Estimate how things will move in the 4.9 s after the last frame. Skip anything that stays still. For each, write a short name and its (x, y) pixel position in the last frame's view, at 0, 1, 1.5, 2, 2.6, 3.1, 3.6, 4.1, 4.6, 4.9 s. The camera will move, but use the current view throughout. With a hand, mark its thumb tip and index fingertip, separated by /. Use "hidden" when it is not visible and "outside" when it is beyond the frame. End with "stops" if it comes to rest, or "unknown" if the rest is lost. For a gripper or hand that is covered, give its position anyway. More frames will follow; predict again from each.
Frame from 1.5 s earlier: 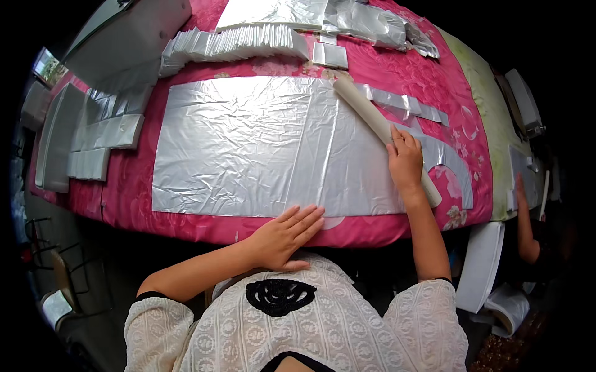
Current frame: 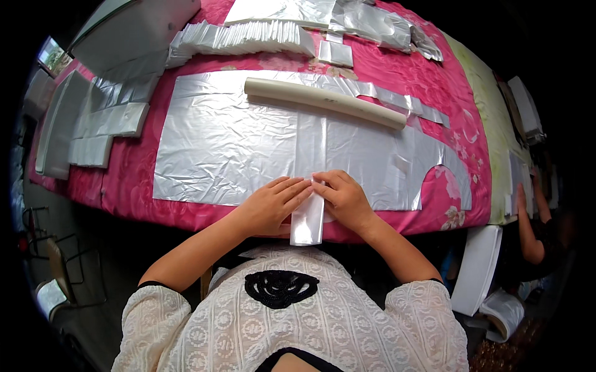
translucent white plastic bag: (309, 172) (312, 154) (314, 161) (311, 180) (306, 156) (310, 155) (305, 155) (322, 97) (333, 56) (341, 56)
left hand: (290, 221)/(312, 189) (309, 195)/(311, 162) (302, 197)/(305, 189) (292, 197)/(304, 172) (289, 159)/(282, 127) (325, 186)/(306, 136) (289, 182)/(280, 149) (233, 244)/(239, 242) (233, 228)/(232, 209) (239, 231)/(241, 213)
right hand: (322, 195)/(313, 184) (324, 170)/(320, 141) (330, 170)/(318, 160) (328, 187)/(318, 180) (315, 158)/(323, 171) (315, 159)/(323, 172) (312, 162)/(315, 138) (220, 252)/(211, 219) (343, 57)/(342, 59) (349, 59)/(360, 61)

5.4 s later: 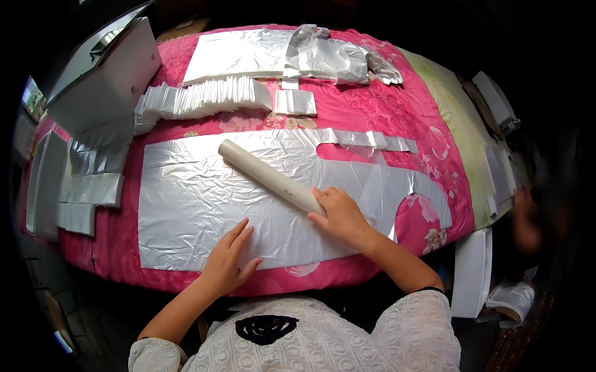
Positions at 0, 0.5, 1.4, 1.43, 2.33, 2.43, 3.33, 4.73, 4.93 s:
cream plastic pipe: (283, 187) (297, 221) (308, 224) (311, 225) (310, 223) (318, 223) (316, 222) (315, 229) (297, 230)
translucent white plastic bag: (265, 203) (265, 203) (265, 189) (266, 190) (255, 200) (255, 201) (255, 199) (249, 199) (240, 198)
left hand: (257, 261)/(251, 228) (303, 244)/(289, 200) (329, 241)/(317, 202) (329, 241)/(317, 203) (181, 215)/(184, 214) (179, 212)/(181, 211) (303, 234)/(302, 201) (309, 232)/(303, 196) (269, 230)/(259, 191)
right hand: (310, 215)/(312, 192) (369, 204)/(373, 180) (435, 193)/(437, 191) (434, 193)/(437, 192) (315, 290)/(327, 287) (319, 290)/(328, 286) (306, 161)/(308, 176) (330, 226)/(324, 199) (297, 235)/(287, 205)

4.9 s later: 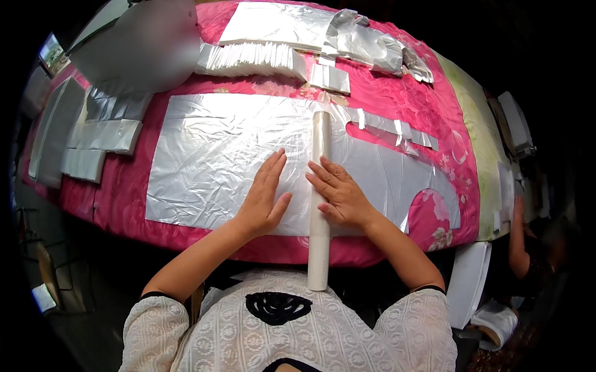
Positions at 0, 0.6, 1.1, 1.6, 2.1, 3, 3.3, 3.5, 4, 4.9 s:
cream plastic pipe: (320, 199) (198, 182) (186, 178) (272, 168) (266, 154) (311, 171) (272, 198) (261, 214) (273, 215) (299, 195)
translucent white plastic bag: (261, 163) (198, 162) (189, 145) (290, 127) (279, 105) (329, 139) (290, 174) (280, 190) (296, 188) (296, 168)
left hand: (288, 197)/(284, 156) (173, 246)/(155, 220) (189, 263)/(191, 230) (221, 219)/(274, 240) (261, 197)/(275, 195) (304, 226)/(307, 211) (255, 252)/(256, 240) (244, 265)/(241, 256) (236, 282)/(239, 270) (280, 252)/(293, 215)
right hand: (315, 206)/(309, 176) (183, 205)/(175, 186) (170, 159)/(185, 142) (268, 145)/(264, 128) (268, 193)/(249, 202) (233, 258)/(221, 268) (291, 254)/(283, 262) (334, 154)/(334, 151) (341, 135)/(343, 139) (313, 124)/(315, 125)

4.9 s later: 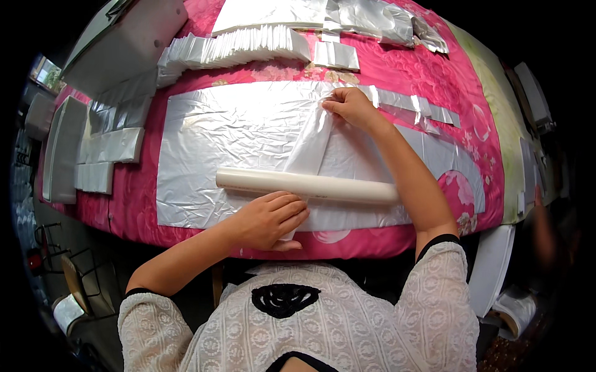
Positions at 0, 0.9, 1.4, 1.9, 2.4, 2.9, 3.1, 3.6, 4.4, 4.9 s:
cream plastic pipe: (312, 186) (369, 141) (310, 111) (307, 106) stops
translucent white plastic bag: (307, 156) (302, 171) (300, 178) (300, 188) (301, 192) (302, 159) (302, 160) (303, 164) (301, 163) (313, 164)
left hand: (296, 247)/(307, 207) (310, 255)/(318, 221) (307, 255)/(322, 230) (287, 262)/(299, 250) (288, 227)/(299, 196) (310, 211)/(303, 167) (313, 216)/(303, 173) (292, 195)/(292, 187) (289, 169)/(272, 142) (325, 188)/(309, 143)
right hand: (324, 106)/(326, 108) (361, 150)/(360, 125) (300, 116)/(292, 99) (322, 214)/(298, 200) (318, 207)/(308, 197) (313, 176)/(317, 179) (315, 176)/(324, 154) (327, 172)/(309, 160) (317, 165)/(322, 174) (316, 160)/(324, 173)

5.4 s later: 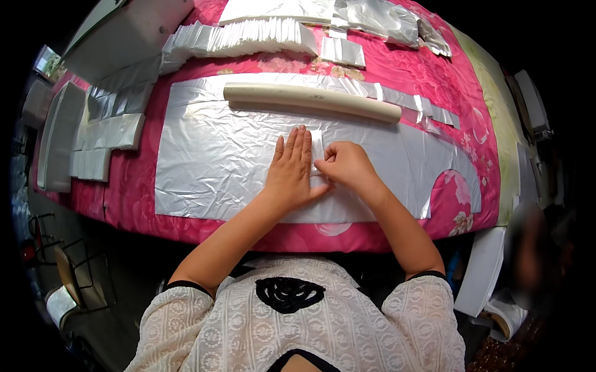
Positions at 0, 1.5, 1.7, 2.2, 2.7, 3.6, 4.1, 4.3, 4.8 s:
cream plastic pipe: (314, 98) (314, 98) (314, 98) (329, 120) (343, 162) (351, 167) stops
translucent white plastic bag: (315, 152) (354, 44) (355, 55) (360, 55) stops
translucent white plastic bag: (265, 144) (265, 144) (265, 144) (265, 144) (265, 144) (386, 162) (303, 157) stops
left hand: (331, 186)/(304, 133) (233, 229)/(236, 221) (230, 230)/(234, 225) (266, 226)/(270, 210) (341, 203)/(341, 155) (330, 173)/(330, 168) (265, 182)/(257, 175) (282, 195)/(266, 177) (277, 189)/(275, 174)
right hand: (320, 162)/(329, 166) (357, 47)/(357, 52) (354, 63)/(367, 64) (372, 159)/(376, 139) (417, 165)/(423, 147) (331, 205)/(325, 177) (317, 232)/(314, 208) (303, 218)/(310, 184) (296, 210)/(299, 203)

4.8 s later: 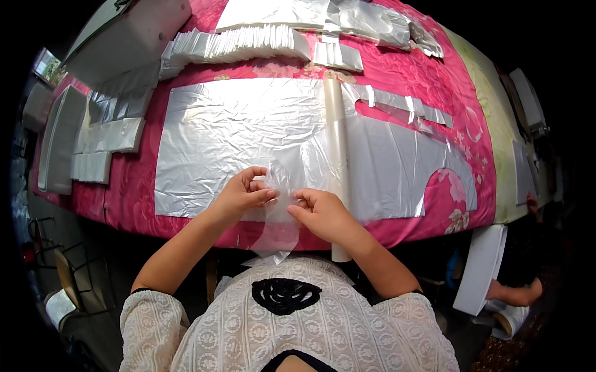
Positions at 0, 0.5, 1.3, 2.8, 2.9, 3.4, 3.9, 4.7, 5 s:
translucent white plastic bag: (293, 158) (295, 158) (288, 154) (296, 148) (296, 147) (298, 147) (285, 141) (262, 172) (259, 163)
left hand: (272, 190)/(270, 176) (286, 192)/(286, 196) (234, 166)/(231, 167) (331, 190)/(331, 155) (331, 190)/(331, 155) (332, 190)/(333, 156) (333, 191)/(334, 155) (230, 150)/(213, 125) (238, 166)/(232, 144)
right hand: (290, 210)/(294, 203) (280, 209)/(297, 211) (369, 231)/(378, 234) (353, 89)/(343, 100) (359, 85)/(348, 92) (483, 105)/(476, 99) (193, 142)/(198, 116) (222, 158)/(221, 129) (235, 126)/(244, 114)

